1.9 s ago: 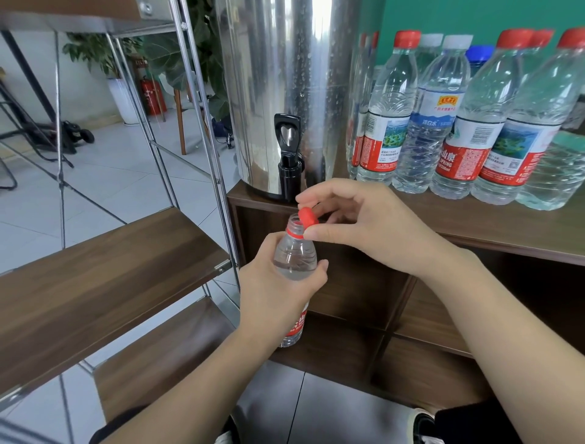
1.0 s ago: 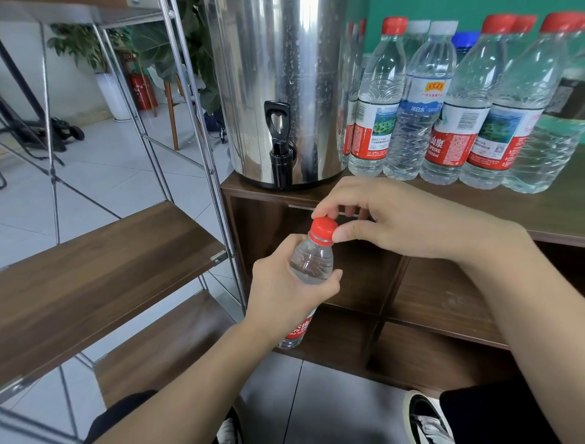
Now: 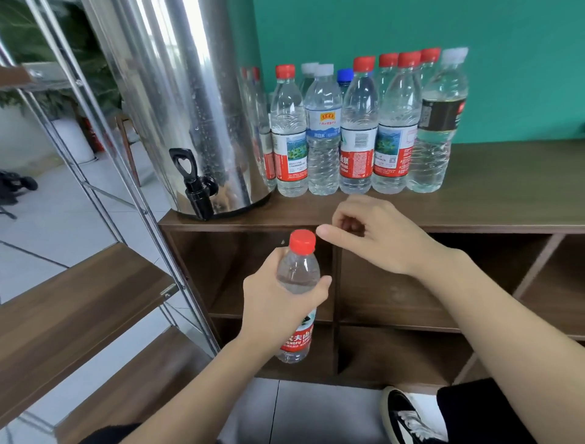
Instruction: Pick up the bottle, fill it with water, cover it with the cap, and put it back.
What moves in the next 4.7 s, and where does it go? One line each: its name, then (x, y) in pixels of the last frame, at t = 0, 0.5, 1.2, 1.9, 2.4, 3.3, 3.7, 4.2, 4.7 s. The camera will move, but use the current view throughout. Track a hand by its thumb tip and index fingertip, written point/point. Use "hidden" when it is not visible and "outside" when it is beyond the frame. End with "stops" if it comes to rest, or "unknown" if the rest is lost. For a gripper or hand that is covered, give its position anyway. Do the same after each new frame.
clear bottle with red and white label: (297, 298) (354, 157) (380, 143) stops
red bottle cap: (303, 242) (353, 73) (392, 63) stops
clear bottle with green and white label: hidden outside outside outside outside outside outside (563, 158) (520, 175)
green bottle cap: hidden outside outside outside outside outside outside (518, 135) (467, 148)
empty red-capped bottle with red label: hidden hidden outside outside outside outside outside outside (543, 175)
left hand: (329, 278)/(304, 260) (392, 124)/(369, 111) (368, 201)/(347, 191) (336, 211)/(327, 212) (418, 229)/(411, 221) (582, 181)/(558, 179) (572, 179)/(546, 177) (513, 153)/(498, 144) (536, 161)/(518, 156)
right hand: (321, 229)/(339, 235) (407, 214)/(411, 213) (400, 206)/(401, 200) (372, 201)/(394, 209) (453, 213)/(456, 213) outside outside (568, 169)/(566, 165) (584, 177)/(560, 171)

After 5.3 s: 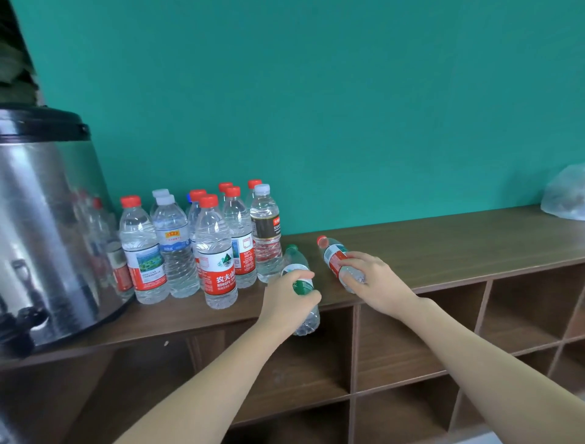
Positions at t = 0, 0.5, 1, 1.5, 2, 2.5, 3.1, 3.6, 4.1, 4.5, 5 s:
clear bottle with green and white label: (301, 288) (215, 347) (97, 424) (46, 430) (52, 426) (49, 429) (34, 425) (28, 423) (21, 418) (20, 421) (31, 418)
green bottle cap: (292, 251) (243, 271) (133, 345) (120, 355) (105, 365) (101, 343) (123, 331) stops
left hand: (316, 290)/(314, 269) (233, 386)/(209, 305) (143, 398)/(125, 355) (98, 405)/(112, 371) (107, 414)/(97, 369) (99, 408)/(92, 380) (80, 394)/(47, 390) (74, 382)/(42, 373) (69, 378)/(38, 370) (70, 377)/(37, 371) (73, 376)/(42, 373)
right hand: (344, 274)/(339, 264) (225, 286)/(229, 274) (109, 356)/(138, 361) (96, 333)/(116, 351) (94, 353)/(103, 363) (106, 354)/(94, 340) (118, 340)/(131, 317) (25, 330)/(37, 309) outside outside (120, 329)/(132, 314)

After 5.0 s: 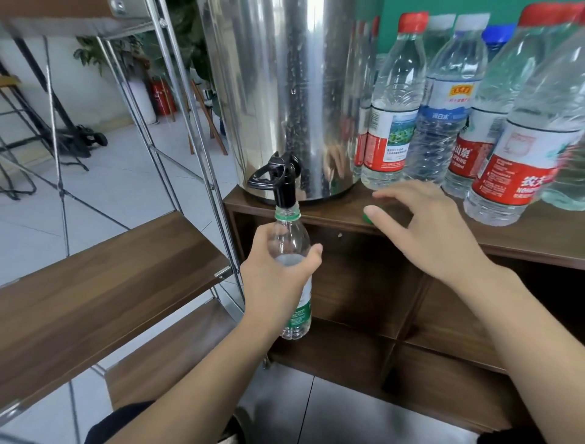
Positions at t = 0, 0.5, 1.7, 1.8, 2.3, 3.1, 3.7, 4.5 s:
right hand: (371, 210)/(375, 197) (364, 215)/(373, 209) (362, 215)/(370, 207) (361, 215)/(369, 207) (362, 216)/(369, 207) (362, 214)/(369, 206) (358, 219)/(368, 208) (356, 221)/(366, 207)

